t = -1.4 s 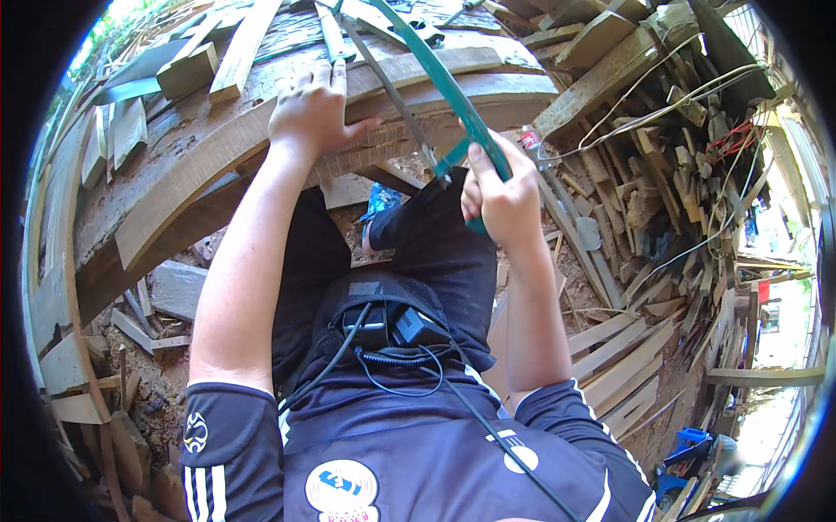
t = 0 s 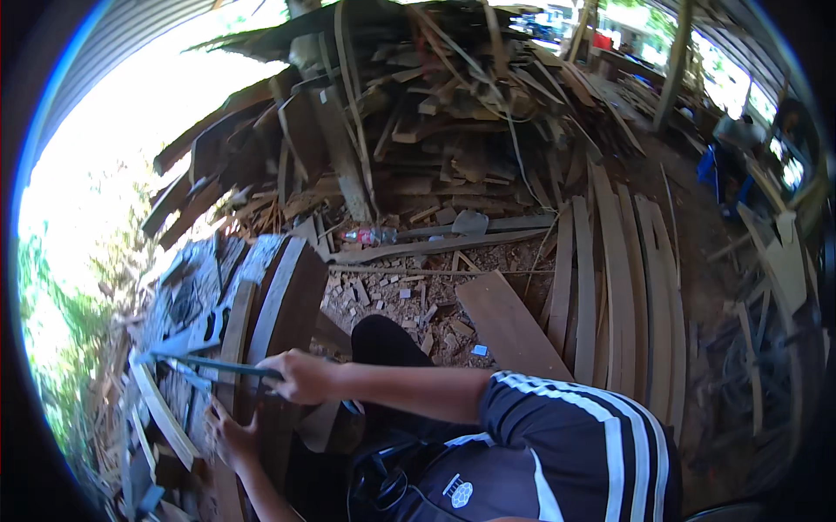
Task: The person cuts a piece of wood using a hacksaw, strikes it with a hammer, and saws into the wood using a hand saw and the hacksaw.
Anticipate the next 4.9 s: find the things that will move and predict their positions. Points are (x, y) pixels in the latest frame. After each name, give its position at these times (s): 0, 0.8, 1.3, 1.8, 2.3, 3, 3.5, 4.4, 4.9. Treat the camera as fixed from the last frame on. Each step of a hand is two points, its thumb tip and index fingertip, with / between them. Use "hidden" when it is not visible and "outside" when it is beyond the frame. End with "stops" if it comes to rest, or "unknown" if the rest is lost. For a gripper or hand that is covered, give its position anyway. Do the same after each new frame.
green hacksaw: (216, 365) (251, 367) (232, 370) (209, 369) (212, 374) (244, 383) (201, 370) (194, 370) (286, 358)
left hand: (256, 410)/(207, 397) (266, 401)/(213, 390) (266, 399)/(217, 389) (263, 398)/(214, 386) (262, 402)/(212, 394) (265, 403)/(233, 408) (274, 399)/(233, 404) (269, 397)/(232, 400) (266, 393)/(227, 398)
right hand: (270, 385)/(259, 373) (334, 386)/(320, 378) (290, 378)/(285, 378) (249, 376)/(249, 372) (256, 380)/(248, 373) (331, 411)/(300, 379) (268, 387)/(245, 365) (265, 382)/(237, 367) (403, 391)/(411, 396)

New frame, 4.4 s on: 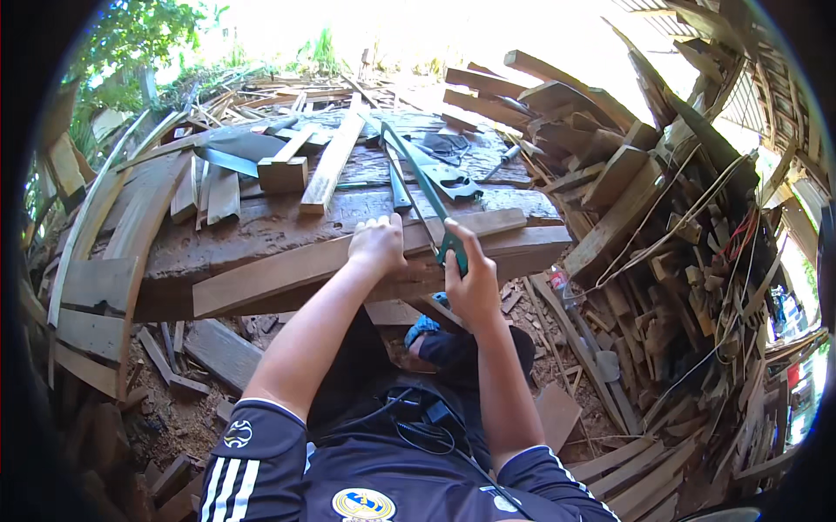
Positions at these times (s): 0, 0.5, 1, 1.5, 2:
green hacksaw: (423, 185) (470, 269) (438, 243) (442, 221) (490, 299)
left hand: (410, 264)/(387, 228) (418, 261)/(389, 223) (404, 265)/(375, 227) (407, 259)/(381, 220) (411, 250)/(387, 211)
right hand: (450, 260)/(452, 229) (499, 387)/(495, 395) (451, 336)/(461, 337) (447, 299)/(450, 316) (497, 412)/(502, 433)

